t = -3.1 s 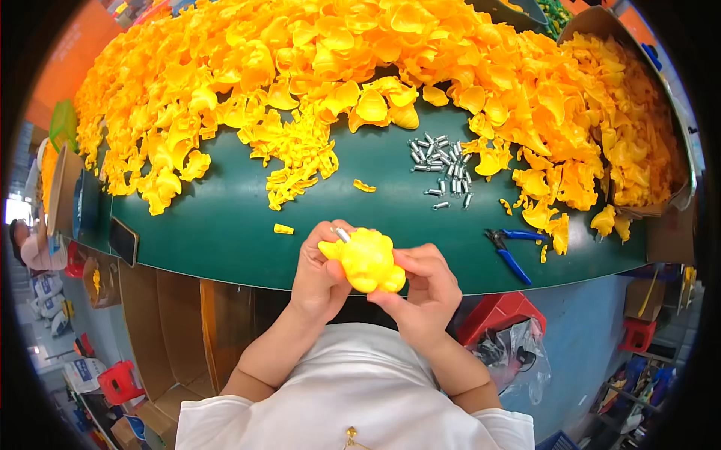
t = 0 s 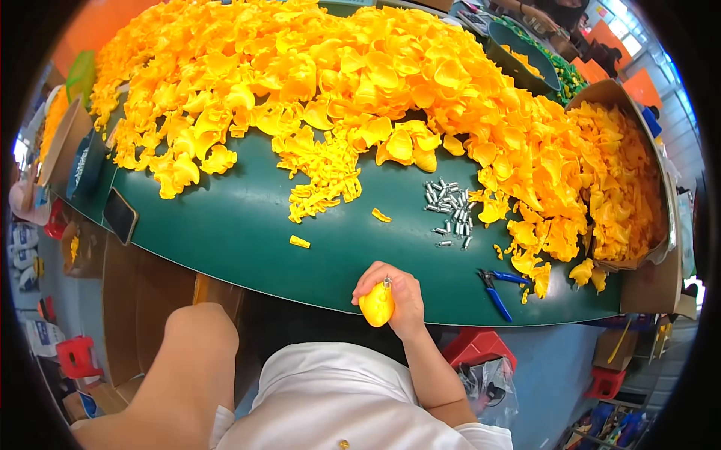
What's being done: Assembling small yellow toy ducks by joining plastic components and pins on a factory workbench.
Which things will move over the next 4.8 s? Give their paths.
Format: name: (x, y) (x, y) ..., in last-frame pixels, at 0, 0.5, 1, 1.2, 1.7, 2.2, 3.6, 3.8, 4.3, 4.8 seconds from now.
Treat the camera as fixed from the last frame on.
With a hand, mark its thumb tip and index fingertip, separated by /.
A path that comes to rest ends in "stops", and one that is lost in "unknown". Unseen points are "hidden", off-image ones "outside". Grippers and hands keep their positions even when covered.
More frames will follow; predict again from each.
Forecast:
yellow toy duck with metal pin: (377, 304) (378, 300) (378, 301) (378, 303) (370, 305) (330, 258) hidden hidden hidden hidden
yellow duck shell half: (219, 159) (219, 159) (219, 159) (219, 159) (219, 159) (219, 159) (346, 237) (365, 254) stops
small yellow plastic insert: (381, 215) (381, 215) (381, 215) (381, 215) (381, 215) (381, 215) (382, 214) (397, 228) (378, 250) (375, 255)
right hand: (400, 277)/(360, 293) (401, 274)/(363, 291) (398, 274)/(362, 291) (400, 276)/(362, 292) (392, 279)/(351, 292) (325, 281)/(338, 239) (387, 227)/(389, 210) (405, 235)/(407, 229) (387, 257)/(386, 248) (388, 272)/(382, 257)

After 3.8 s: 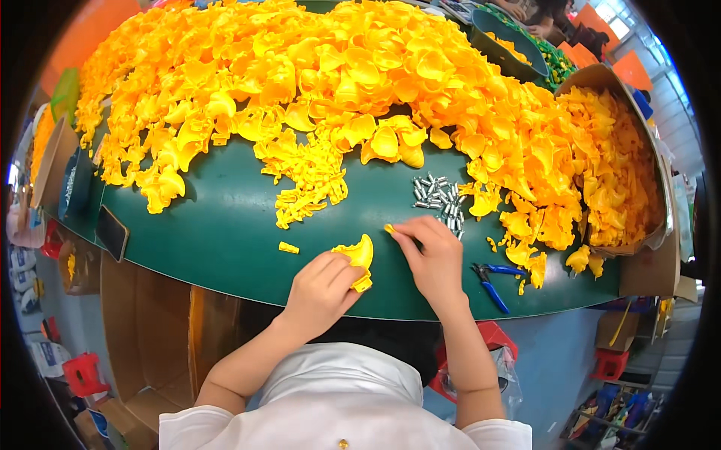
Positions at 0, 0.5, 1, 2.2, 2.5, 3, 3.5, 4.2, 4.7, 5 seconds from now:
yellow duck shell half: (357, 258) (359, 257) (358, 256) (392, 256) (386, 259) (388, 259) (387, 260) (398, 271) (426, 299) (424, 273)
small yellow plastic insert: (390, 228) (371, 252) (368, 257) hidden hidden hidden hidden hidden hidden hidden
left hand: (358, 292)/(366, 272) (357, 286)/(366, 274) (360, 286)/(366, 273) (360, 288)/(380, 267) (360, 293)/(375, 275) (370, 292)/(380, 279) (371, 292)/(382, 281) (380, 303)/(388, 276) (368, 281)/(397, 285) (364, 261)/(400, 254)
right hand: (398, 236)/(399, 229) (381, 259)/(379, 250) (383, 274)/(375, 260) (484, 148)/(489, 137) (474, 169)/(478, 156) (398, 261)/(399, 254) (393, 266)/(399, 263) (399, 282)/(393, 253) (473, 244)/(473, 230) (498, 225)/(498, 213)

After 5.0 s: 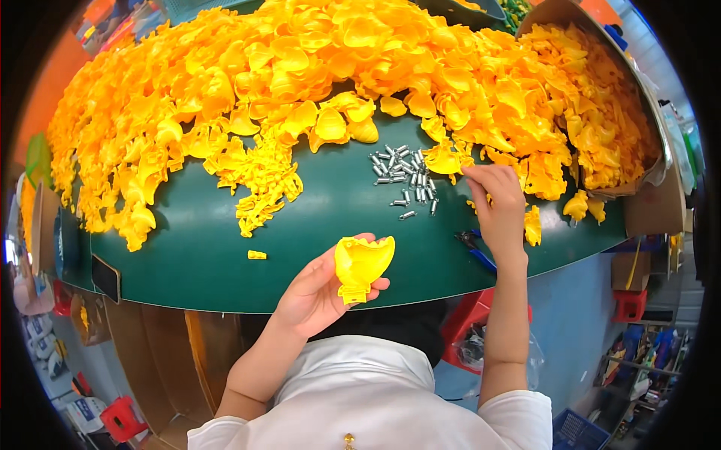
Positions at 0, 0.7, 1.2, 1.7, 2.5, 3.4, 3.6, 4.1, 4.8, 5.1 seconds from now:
yellow duck shell half: (360, 265) (333, 275) (343, 273) (352, 285) (358, 296) (352, 267) (344, 264) (342, 274) (349, 278) (348, 283)
silver metal pin: hidden (393, 210) (377, 206) (372, 269) (378, 272) (324, 248) (316, 247) (316, 267) (350, 293) (349, 295)
yellow duck shell half: hidden hidden hidden hidden hidden (489, 168) (436, 238) (412, 238) (372, 275) (371, 279)
left hand: (324, 255)/(367, 238) (297, 248)/(342, 244) (310, 243)/(356, 246) (330, 256)/(365, 261) (343, 266)/(372, 274) (321, 276)/(339, 244) (318, 276)/(342, 229) (329, 305)/(342, 232) (360, 317)/(350, 239) (356, 320)/(350, 246)
right hand: (472, 185)/(468, 172) (415, 230)/(416, 218) (397, 213)/(384, 205) (381, 269)/(373, 264) (382, 274)/(378, 267) (491, 186)/(498, 162) (436, 255)/(452, 200) (416, 268)/(404, 229) (362, 309)/(365, 246) (362, 311)/(360, 250)

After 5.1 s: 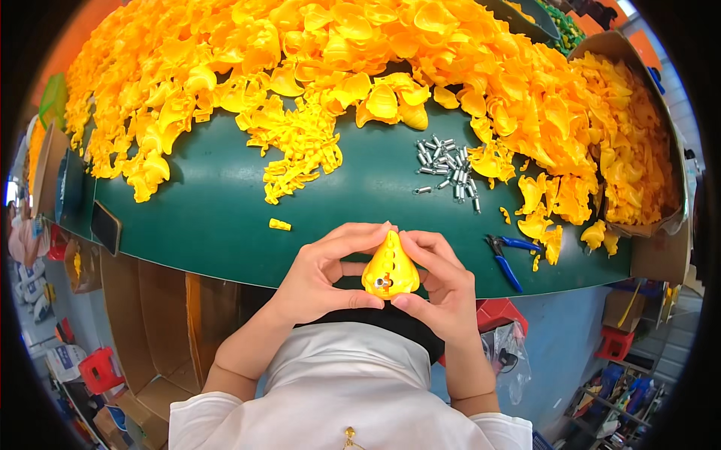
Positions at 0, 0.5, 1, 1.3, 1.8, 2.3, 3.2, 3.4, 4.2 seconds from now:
yellow duck shell half: (381, 269) (393, 279) (378, 269) (372, 265) (371, 274) (376, 263) (396, 223) (399, 226) (403, 224)
silver metal pin: (380, 282) (377, 268) (341, 264) (349, 252) (345, 252) (343, 265) (365, 207) (366, 209) (374, 210)
yellow duck shell half: (406, 269) (408, 283) (387, 279) (381, 275) (386, 274) (379, 279) (400, 234) (402, 237) (413, 229)
left hand: (381, 309)/(391, 231) (394, 290)/(399, 241) (362, 295)/(366, 249) (357, 298)/(365, 236) (367, 308)/(364, 231) (379, 292)/(367, 258) unknown
right hand: (390, 300)/(400, 237) (390, 304)/(398, 230) (379, 308)/(401, 257) (377, 301)/(397, 250) (415, 259)/(391, 239) (373, 299)/(389, 263) (383, 255)/(415, 212) (384, 258)/(415, 217) (396, 253)/(424, 213)

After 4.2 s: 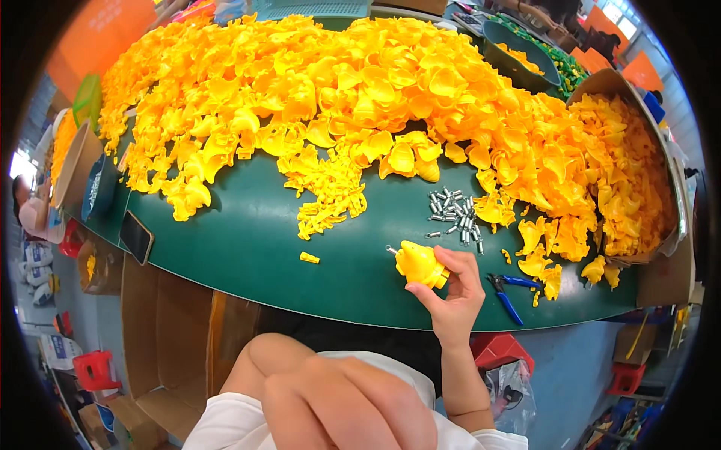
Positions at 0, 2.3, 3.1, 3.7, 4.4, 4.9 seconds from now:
yellow duck shell half: (416, 262) (216, 304) hidden hidden hidden hidden
yellow duck shell half: (424, 267) (220, 312) hidden hidden hidden hidden
yellow duck shell half: hidden hidden (291, 127) (396, 254) (387, 279) (377, 279)
silver metal pin: hidden hidden (435, 214) (416, 259) (418, 279) (384, 261)
right hand: (409, 287)/(434, 253) (229, 332)/(219, 283) (444, 225)/(443, 215) (416, 271)/(424, 259) (413, 293)/(418, 267) (388, 261)/(388, 255)

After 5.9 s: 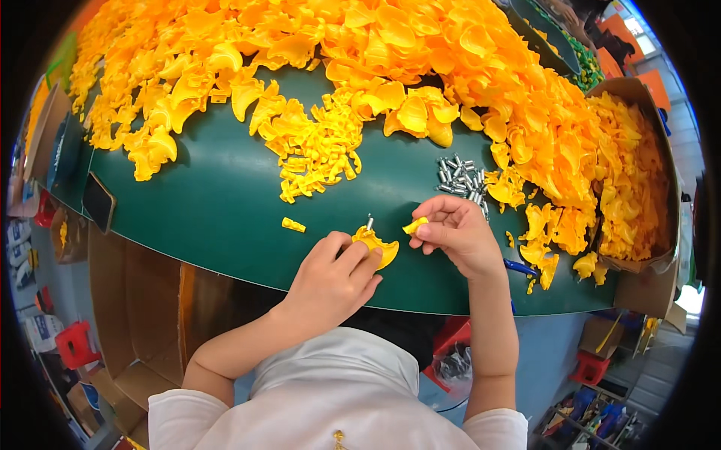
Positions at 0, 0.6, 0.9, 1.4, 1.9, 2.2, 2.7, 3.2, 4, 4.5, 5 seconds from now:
yellow duck shell half: (376, 249) (378, 247) (376, 243) (374, 243) (376, 241) (370, 242) (365, 237) (365, 236) (365, 239) (384, 299) (411, 255)
silver metal pin: (370, 223) (374, 222) (375, 219) (377, 220) (377, 218) (382, 221) (393, 244) (391, 249) (389, 256) (395, 241) (402, 222)
small yellow plastic insert: (415, 225) (430, 228) (394, 239) (384, 237) (384, 234) hidden hidden hidden hidden hidden hidden
yellow duck shell half: (506, 188) (506, 188) (506, 188) (506, 188) (506, 188) (506, 188) (506, 188) (506, 188) (506, 188) (506, 188) (491, 221)
left hand: (368, 280)/(381, 258) (362, 277)/(378, 259) (363, 272)/(380, 259) (364, 272)/(381, 259) (364, 273)/(383, 259) (354, 270)/(364, 258) (355, 264)/(364, 250) (354, 268)/(365, 255) (347, 259)/(363, 251) (352, 256)/(401, 280) (388, 235)/(411, 227)
right hand: (417, 230)/(410, 218) (424, 236)/(421, 215) (401, 249)/(401, 219) (394, 245)/(394, 240) (400, 255)/(392, 236) (430, 199)/(419, 179) (432, 122)/(438, 116) (384, 231)/(385, 226) (387, 251)/(377, 222) (405, 293)/(391, 273) (483, 237)/(502, 200)

